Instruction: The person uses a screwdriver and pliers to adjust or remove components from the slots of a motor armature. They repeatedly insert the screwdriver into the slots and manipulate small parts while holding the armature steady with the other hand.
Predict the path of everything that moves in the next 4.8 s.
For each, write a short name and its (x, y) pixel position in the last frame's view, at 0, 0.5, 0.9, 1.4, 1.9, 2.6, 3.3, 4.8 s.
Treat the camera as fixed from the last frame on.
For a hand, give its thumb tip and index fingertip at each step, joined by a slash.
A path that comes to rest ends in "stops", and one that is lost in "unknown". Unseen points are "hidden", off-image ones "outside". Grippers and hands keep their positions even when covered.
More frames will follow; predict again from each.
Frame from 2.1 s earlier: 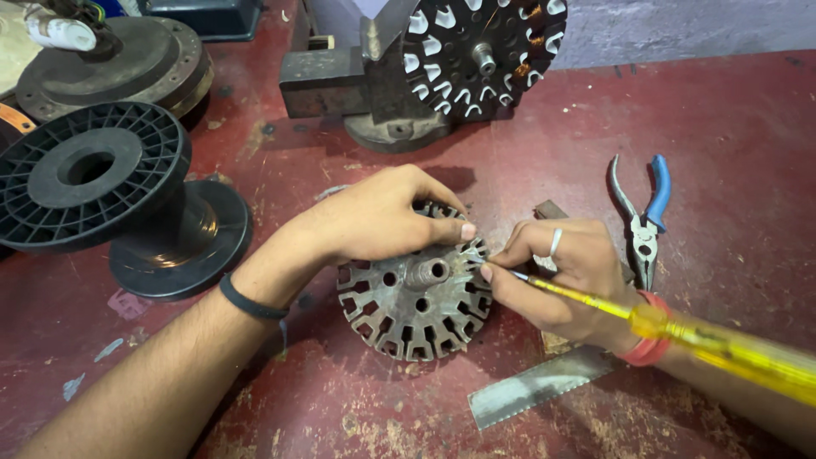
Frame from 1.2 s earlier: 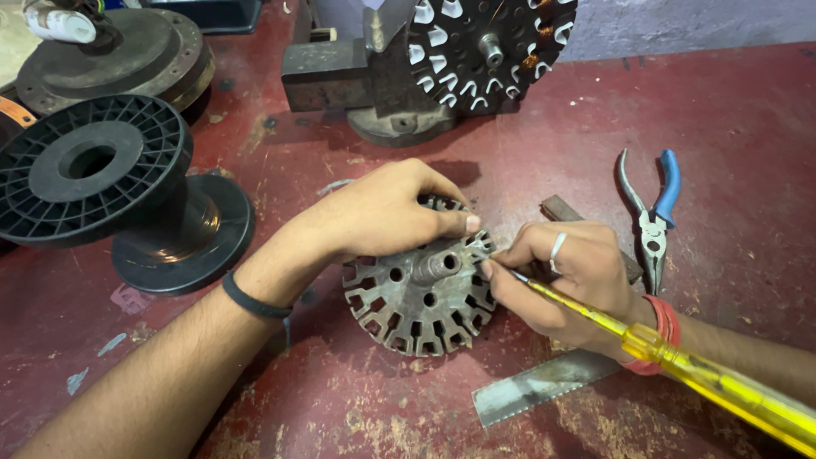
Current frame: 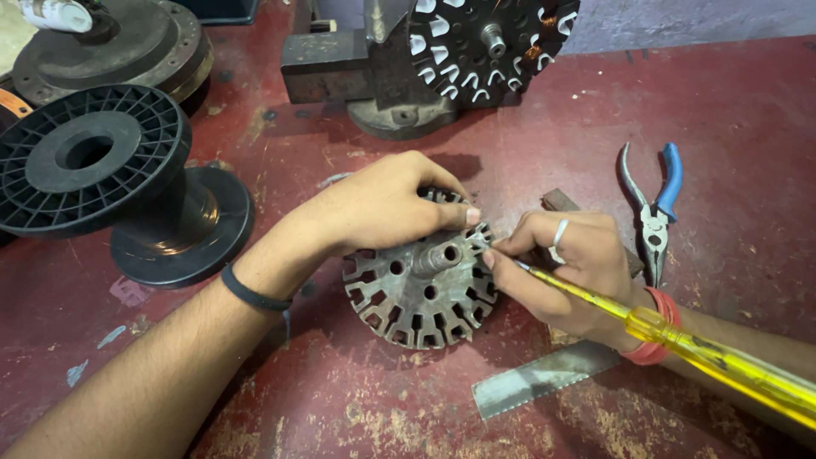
yellow screwdriver: (635, 319) (633, 319) (636, 322) (630, 330) (621, 346) (745, 307) (497, 194) (489, 209)
flat serrated hacksaw blade piece: (546, 376) (546, 376) (546, 376) (546, 376) (546, 376) (546, 376) (546, 376) (516, 402)
left hand: (472, 219)/(463, 209) (474, 220)/(464, 209) (474, 219)/(464, 207) (475, 221)/(465, 210) (472, 220)/(462, 211) (470, 220)/(468, 214) (454, 191)/(467, 202) (466, 209)/(467, 206)
right hand: (491, 261)/(509, 262) (489, 265)/(510, 267) (491, 275)/(514, 276) (482, 278)/(506, 281) (476, 285)/(499, 288) (593, 220)/(575, 230) (552, 215)/(549, 207) (542, 419)/(538, 398)

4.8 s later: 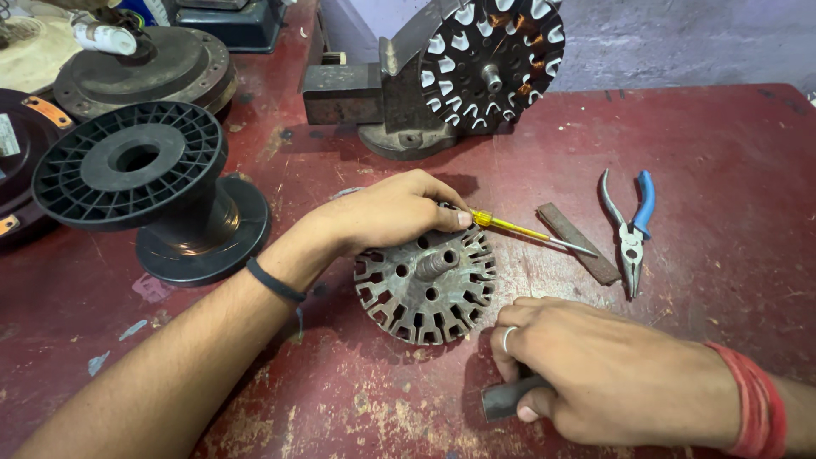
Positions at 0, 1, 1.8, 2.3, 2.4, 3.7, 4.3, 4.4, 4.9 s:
flat serrated hacksaw blade piece: (513, 397) (514, 260) (519, 255) (522, 260) (519, 258) (523, 263) (518, 261) (518, 263) (516, 254)
left hand: (469, 221)/(468, 220) (459, 231)/(473, 220) (450, 229)/(474, 217) stops
right hand: (536, 411)/(532, 392) (483, 264)/(469, 236) (482, 251)/(477, 233) stops

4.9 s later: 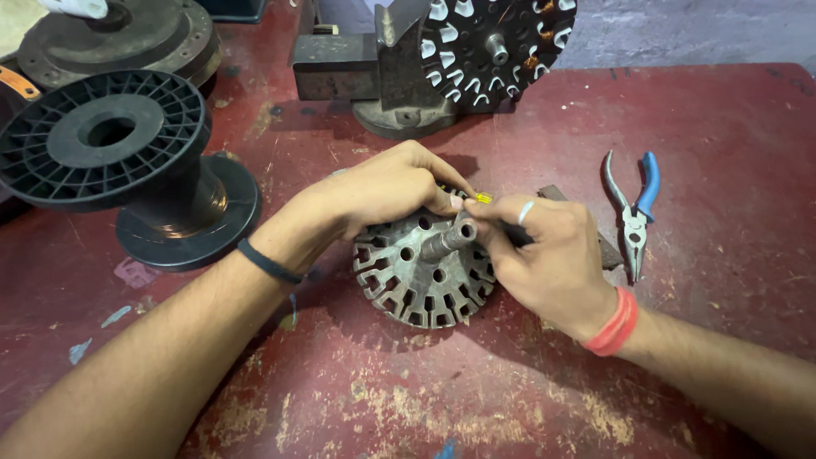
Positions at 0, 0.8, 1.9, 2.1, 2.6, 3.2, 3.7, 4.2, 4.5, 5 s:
flat serrated hacksaw blade piece: (516, 233) (515, 237) (518, 227) (517, 238) (523, 247) (518, 241) (521, 246) (547, 179) (544, 179) (542, 222)
left hand: (448, 211)/(474, 199) (447, 210)/(473, 198) (448, 211)/(471, 199) (447, 212)/(473, 203) (444, 209)/(468, 199) (449, 203)/(467, 193) (446, 207)/(463, 196) (449, 208)/(473, 199) (451, 206)/(472, 199) (448, 178)/(463, 199)
right hand: (487, 232)/(474, 215) (486, 232)/(474, 214) (485, 225)/(472, 208) (482, 226)/(467, 210) (486, 236)/(481, 222) (484, 234)/(482, 217) (488, 244)/(484, 224) (555, 182)/(553, 163) (552, 184)/(549, 168) (517, 231)/(526, 203)

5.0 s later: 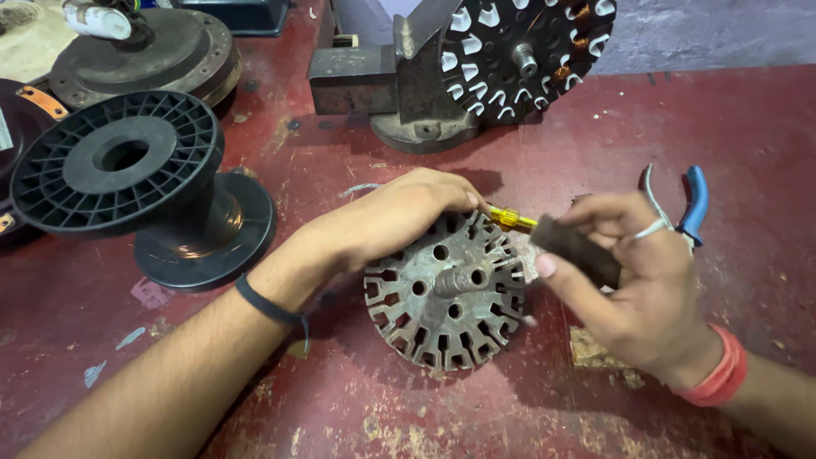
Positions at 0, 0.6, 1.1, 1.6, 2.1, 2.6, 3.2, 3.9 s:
flat serrated hacksaw blade piece: (576, 251) (523, 301) (524, 319) (526, 309) (526, 318) (545, 293) (554, 294) (545, 294)
left hand: (470, 199)/(486, 220) (480, 217)/(489, 219) (484, 226)/(488, 221) (484, 230)/(492, 219) (483, 227)/(493, 221) (483, 230)/(494, 221) (484, 237)/(501, 227) (483, 238)/(504, 229)
right hand: (547, 260)/(558, 229) (515, 345)/(491, 292) (516, 344)/(495, 291) (516, 323)/(494, 287) (516, 329)/(497, 288) (524, 302)/(481, 278) (541, 289)/(480, 287) (540, 307)/(491, 300)

